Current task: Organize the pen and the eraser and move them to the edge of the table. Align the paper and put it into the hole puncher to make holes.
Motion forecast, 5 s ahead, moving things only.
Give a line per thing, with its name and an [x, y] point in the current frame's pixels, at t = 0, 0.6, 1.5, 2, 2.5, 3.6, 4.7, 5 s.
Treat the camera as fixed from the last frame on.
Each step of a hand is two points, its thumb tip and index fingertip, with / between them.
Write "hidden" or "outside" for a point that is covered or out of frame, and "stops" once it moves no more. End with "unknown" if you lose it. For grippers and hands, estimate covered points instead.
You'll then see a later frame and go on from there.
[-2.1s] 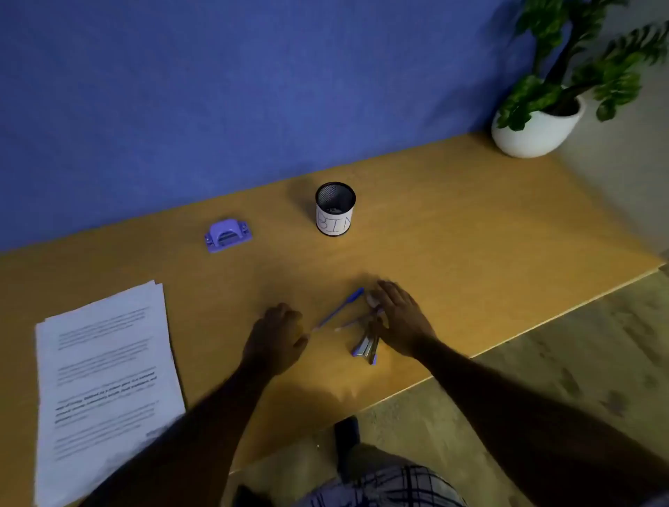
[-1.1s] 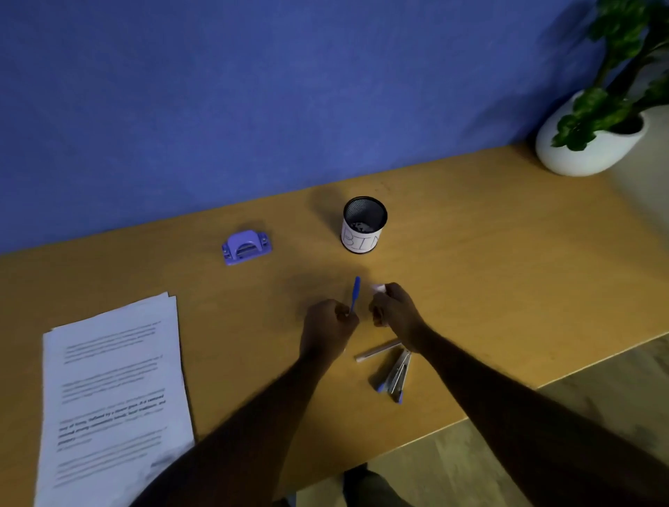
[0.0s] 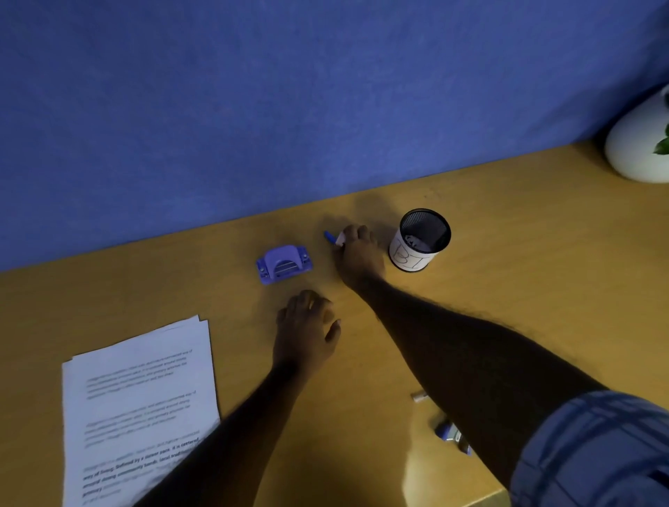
blue-capped pen: [338, 246] [337, 263] stops
purple-capped pen: [420, 396] [420, 396] [453, 377] [434, 359] [407, 329] [341, 258] [345, 262] [345, 262]
pink eraser stick: [342, 240] [349, 239] [356, 244] stops
small blue and silver stapler: [453, 435] [453, 435] [453, 435] [464, 420] [436, 351] [359, 240] [340, 218] [348, 216]
left hand: [337, 320]/[328, 304] [342, 329]/[333, 312] [439, 390]/[431, 383] [425, 383]/[412, 378] [406, 363]/[396, 360] [344, 307]/[336, 321] [335, 328]/[330, 320] [314, 354]/[306, 330]
right hand: [337, 243]/[346, 231] [351, 247]/[352, 234] [483, 369]/[493, 377] [447, 392]/[470, 398] [414, 333]/[412, 339] [344, 244]/[353, 238] [336, 222]/[333, 212] [336, 305]/[336, 291]

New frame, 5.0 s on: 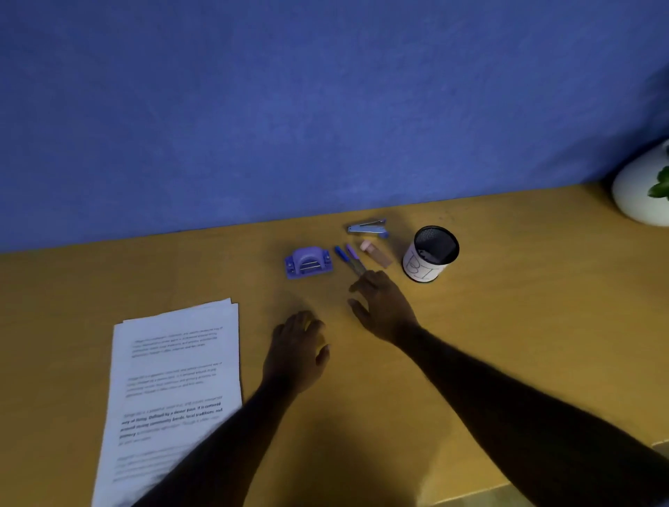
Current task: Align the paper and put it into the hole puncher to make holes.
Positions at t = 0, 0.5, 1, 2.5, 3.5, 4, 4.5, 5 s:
stack of printed paper: [172, 395] [172, 395] [172, 395] [194, 397] [224, 372] [254, 381] [257, 381] [261, 374]
left hand: [328, 345]/[322, 323] [311, 401]/[285, 361] [181, 408]/[146, 389] [130, 401]/[106, 401] [186, 378]/[190, 367] [149, 367]/[164, 362] [196, 374]/[204, 361] [198, 380]/[202, 363]
right hand: [352, 303]/[353, 291] [360, 376]/[363, 338] [279, 399]/[289, 366] [228, 375]/[230, 360] [292, 397]/[281, 388] [315, 400]/[315, 382] [308, 370]/[311, 355] [306, 406]/[336, 342]

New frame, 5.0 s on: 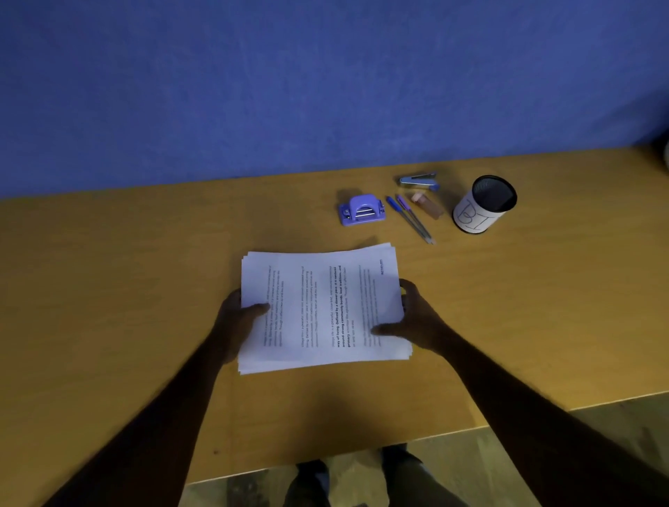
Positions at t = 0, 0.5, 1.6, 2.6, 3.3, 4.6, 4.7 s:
stack of printed paper: [323, 307] [322, 304] [319, 305] [331, 303] [343, 298] [361, 274] [360, 274]
left hand: [269, 308]/[269, 295] [274, 306]/[267, 290] [252, 323]/[245, 310] [275, 318]/[255, 314] [288, 303]/[283, 293] [305, 278]/[304, 268] [306, 276]/[304, 267]
right hand: [370, 335]/[392, 283] [384, 341]/[386, 311] [391, 294]/[394, 288] [403, 305]/[397, 299] [402, 277]/[400, 276] [420, 256]/[417, 253] [420, 256]/[417, 251]

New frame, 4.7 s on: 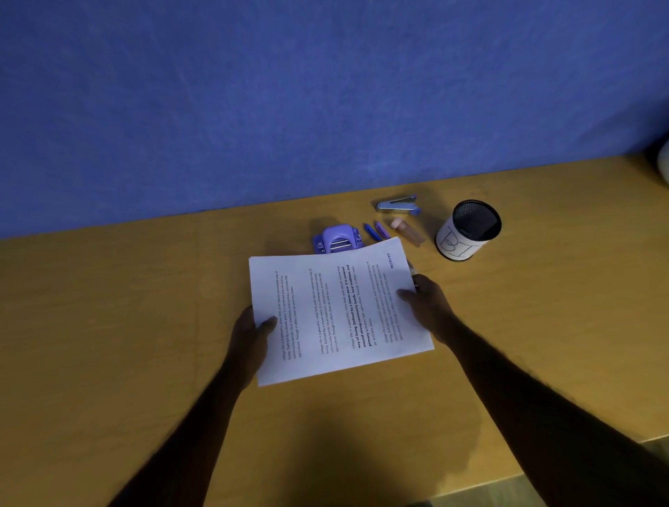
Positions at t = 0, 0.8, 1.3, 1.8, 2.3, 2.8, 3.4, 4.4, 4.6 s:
stack of printed paper: [337, 313] [349, 305] [353, 299] [348, 296] [348, 300] [347, 297] [347, 297] [350, 313] [349, 328]
left hand: [276, 319]/[275, 307] [287, 317]/[289, 306] [288, 309]/[292, 294] [288, 307]/[285, 297] [287, 308]/[283, 299] [288, 308]/[280, 299] [288, 308]/[279, 300] [286, 323]/[279, 312] [285, 338]/[279, 323]
right hand: [401, 289]/[398, 283] [415, 277]/[418, 268] [418, 272]/[422, 261] [413, 263]/[420, 255] [336, 227]/[340, 225] [331, 228]/[346, 225] [329, 231]/[353, 227] [362, 223]/[368, 226] [375, 268]/[374, 261]

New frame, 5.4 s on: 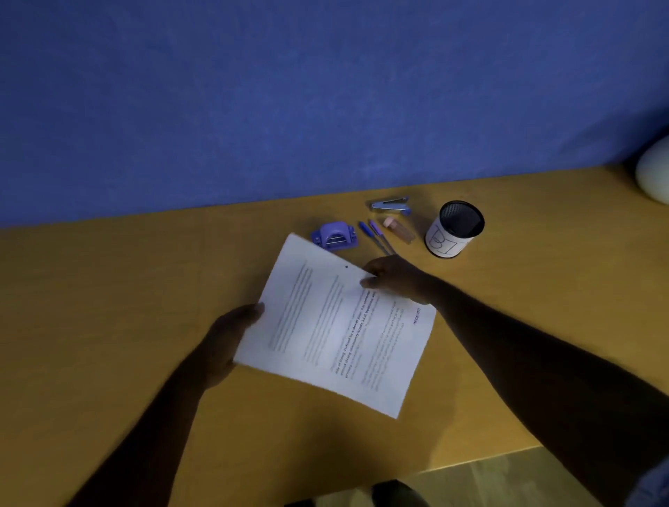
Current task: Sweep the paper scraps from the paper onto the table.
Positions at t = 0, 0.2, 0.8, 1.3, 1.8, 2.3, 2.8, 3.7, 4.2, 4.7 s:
stack of printed paper: [337, 322] [326, 300] [341, 277] [345, 287] [369, 264] [373, 263] [369, 269] [271, 314] [229, 342] [212, 353]
left hand: [261, 308]/[272, 308] [244, 290]/[267, 283] [305, 293]/[292, 272] [310, 291]/[297, 274] [326, 281]/[309, 260] [338, 282]/[319, 261] [337, 281]/[322, 264] [214, 299]/[221, 303] [162, 344]/[168, 337] [148, 356]/[153, 349]
right hand: [360, 284]/[358, 281] [371, 277]/[368, 275] [381, 289]/[382, 266] [382, 287]/[387, 264] [392, 274]/[404, 246] [397, 272]/[407, 245] [402, 271]/[403, 250] [316, 302]/[311, 294] [270, 331]/[271, 324] [256, 340]/[262, 328]

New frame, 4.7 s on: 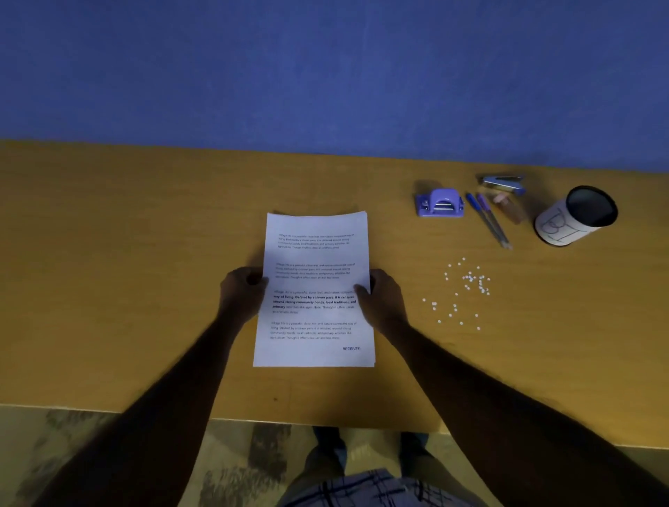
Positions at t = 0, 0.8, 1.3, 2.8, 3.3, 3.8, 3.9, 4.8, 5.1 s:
white paper scraps: [463, 290] [463, 290] [463, 290] [458, 306] [461, 307] [474, 314] [474, 313] [459, 314] [454, 322]
left hand: [264, 279]/[266, 274] [305, 304]/[286, 273] [382, 330]/[368, 303] [444, 310]/[434, 264] [453, 337]/[425, 279] [476, 354]/[474, 290] [477, 353]/[472, 290] [456, 366]/[431, 298] [456, 366]/[432, 299]
right hand: [359, 285]/[363, 276] [360, 305]/[378, 272] [437, 323]/[454, 289] [464, 305]/[477, 267] [491, 333]/[520, 300] [480, 344]/[517, 309] [479, 343]/[515, 309] [455, 333]/[478, 286] [450, 356]/[459, 304]

